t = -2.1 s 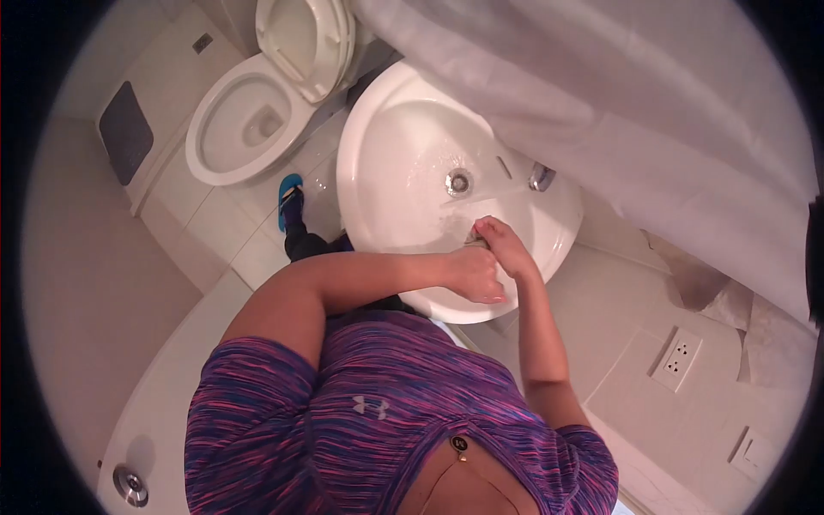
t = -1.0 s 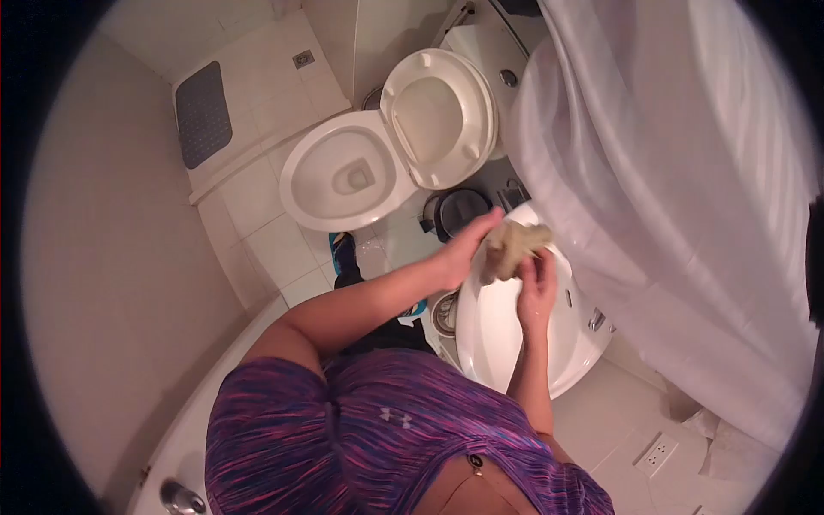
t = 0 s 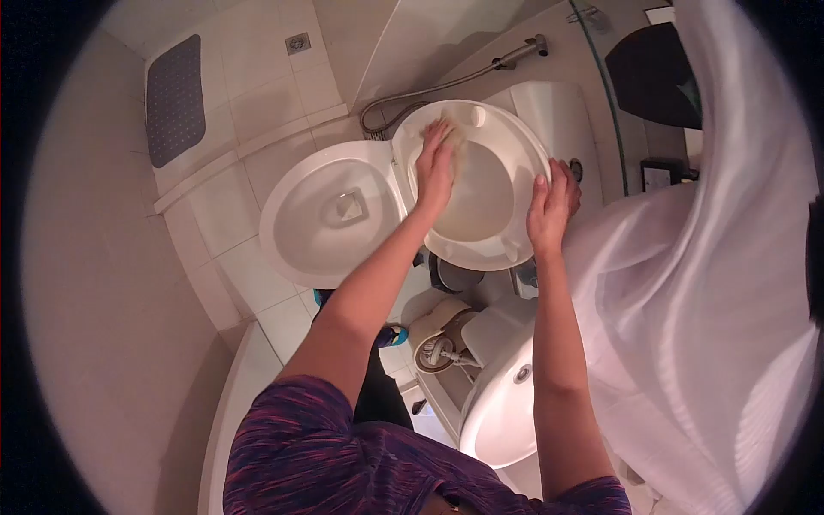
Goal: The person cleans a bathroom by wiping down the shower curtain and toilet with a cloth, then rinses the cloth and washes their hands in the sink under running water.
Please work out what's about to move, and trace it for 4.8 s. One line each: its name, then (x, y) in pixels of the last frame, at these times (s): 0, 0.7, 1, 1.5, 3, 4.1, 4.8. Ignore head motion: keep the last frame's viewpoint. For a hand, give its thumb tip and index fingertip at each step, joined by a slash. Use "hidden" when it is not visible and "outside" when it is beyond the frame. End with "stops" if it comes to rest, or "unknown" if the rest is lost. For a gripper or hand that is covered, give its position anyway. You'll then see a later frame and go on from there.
beige cleaning cloth: (449, 142) (399, 147) (405, 188) (409, 221) (386, 242) (358, 177) (275, 243)
left hand: (446, 148)/(445, 125) (391, 135)/(397, 134) (420, 195)/(407, 187) (414, 226)/(414, 222) (388, 247)/(387, 231) (360, 186)/(348, 170) (274, 259)/(289, 253)

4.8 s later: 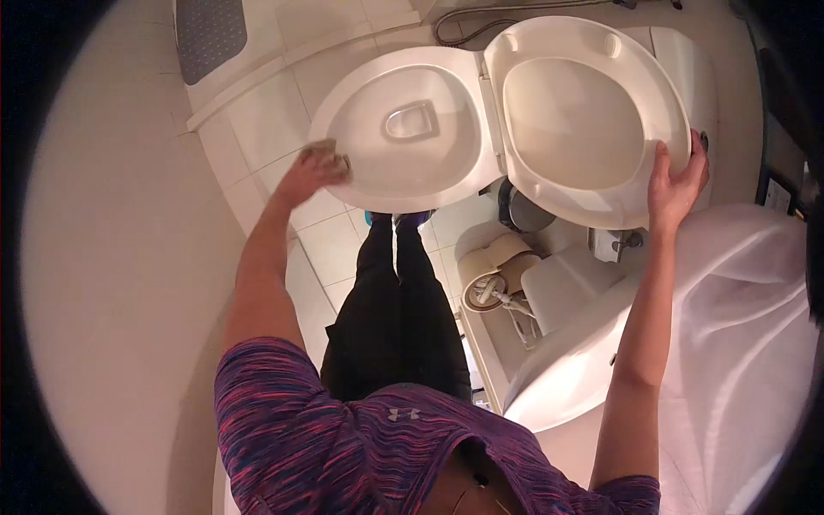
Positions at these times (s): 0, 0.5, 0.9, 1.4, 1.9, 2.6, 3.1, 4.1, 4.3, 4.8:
beige cleaning cloth: (327, 157) (270, 191) (483, 224) (314, 108) (482, 144) (480, 218) (659, 132) (535, 184) (449, 165) (507, 172)
white toilet seat: (585, 122) (602, 150) (587, 261) (470, 156) (425, 141) (416, 140) stops
white toilet lid: (578, 124) (578, 124) (578, 124) (578, 124) (578, 124) (578, 124) (584, 112) (583, 121) (560, 108) (511, 151)
left hand: (324, 176)/(344, 169) (254, 188)/(248, 162) (413, 281)/(379, 189) (296, 183)/(337, 137) (332, 169)/(307, 143) (414, 179)/(392, 136) (656, 150)/(646, 105) (536, 196)/(538, 185) (437, 169)/(448, 153) (368, 147)/(404, 104)
right hand: (663, 142)/(692, 131) (648, 170)/(690, 148) (546, 313)/(513, 190) (351, 115)/(344, 81) (476, 166)/(487, 150) (495, 204)/(500, 187) (690, 162)/(709, 146) (676, 158)/(699, 139) (585, 205)/(643, 150) (506, 200)/(530, 148)

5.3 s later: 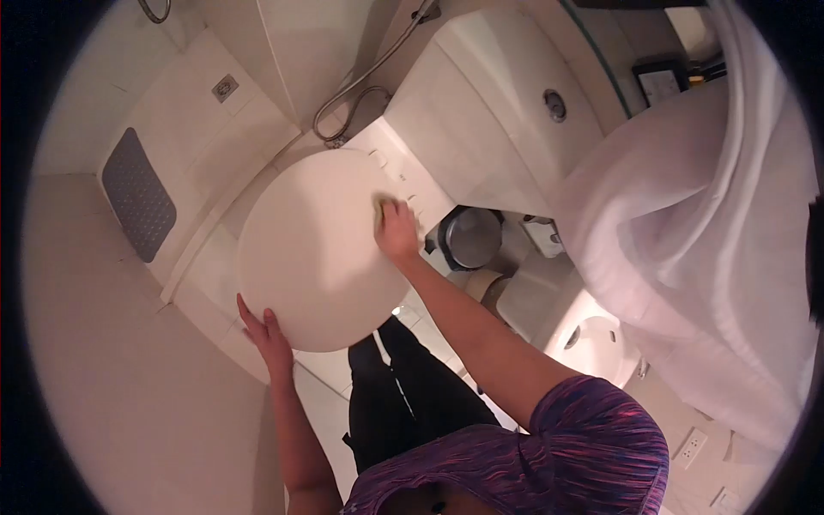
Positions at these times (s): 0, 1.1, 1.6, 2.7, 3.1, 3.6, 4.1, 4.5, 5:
beige cleaning cloth: (385, 206) (423, 141) (368, 141) (600, 411) (596, 384) (591, 375) (591, 377) (589, 383) (589, 367)
chrome faucet lever: hidden hidden hidden (663, 388) (651, 377) (656, 374) (655, 365) stops
left hand: (267, 306)/(240, 291) (271, 291)/(251, 284) (270, 290)/(252, 283) (600, 419)/(605, 393) (617, 373)/(609, 364) (616, 361)/(614, 353) (625, 364)/(625, 352) (616, 345)/(611, 347) (605, 333)/(597, 339)
right hand: (375, 213)/(377, 198) (426, 157)/(414, 140) (389, 157)/(384, 140) (639, 397)/(645, 387) (654, 372)/(662, 368) (664, 373)/(666, 368) (602, 363)/(599, 359) (621, 361)/(613, 362) (611, 365)/(601, 363)

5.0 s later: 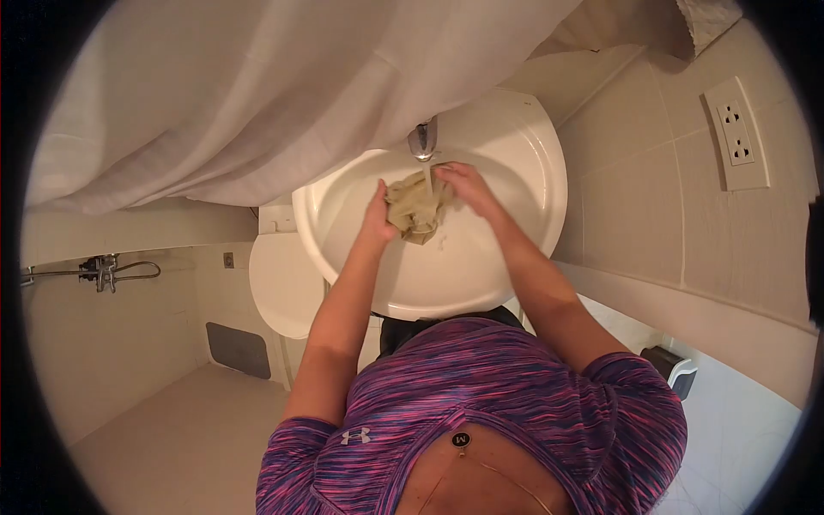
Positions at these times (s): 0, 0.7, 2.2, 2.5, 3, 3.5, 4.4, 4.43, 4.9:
beige cleaning cloth: (417, 205) (401, 198) (432, 193) (399, 199) (413, 210) (419, 196) (422, 192) stops
left hand: (378, 172)/(409, 175) (381, 163)/(407, 169) (411, 164)/(428, 167) (370, 170)/(392, 166) (404, 184)/(421, 186) (409, 180)/(423, 177) (450, 184)/(442, 200) (442, 180)/(437, 198) (422, 175)/(416, 166)
right hand: (431, 179)/(435, 186) (421, 192)/(420, 195) (428, 176)/(428, 166) (428, 188)/(431, 183) (418, 179)/(428, 175) (426, 164)/(427, 168) (416, 179)/(410, 184) (417, 179)/(410, 184) (415, 172)/(418, 164)

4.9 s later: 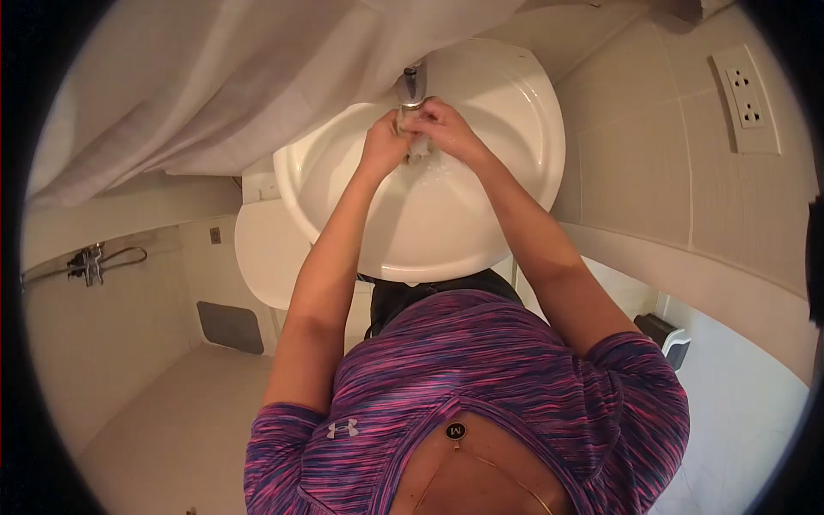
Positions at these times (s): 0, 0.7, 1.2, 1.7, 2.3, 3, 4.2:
beige cleaning cloth: (415, 142) (417, 155) (414, 144) (364, 156) (298, 179) (329, 191) hidden
left hand: (412, 126)/(406, 117) (403, 133)/(416, 131) (396, 122)/(418, 123) (327, 136)/(342, 134) (256, 173)/(272, 164) (300, 162)/(312, 164) (393, 163)/(390, 136)
right hand: (405, 123)/(407, 116) (404, 135)/(408, 130) (389, 144)/(397, 136) (418, 137)/(423, 141) (447, 145)/(451, 150) (438, 156)/(426, 137) (457, 105)/(428, 130)

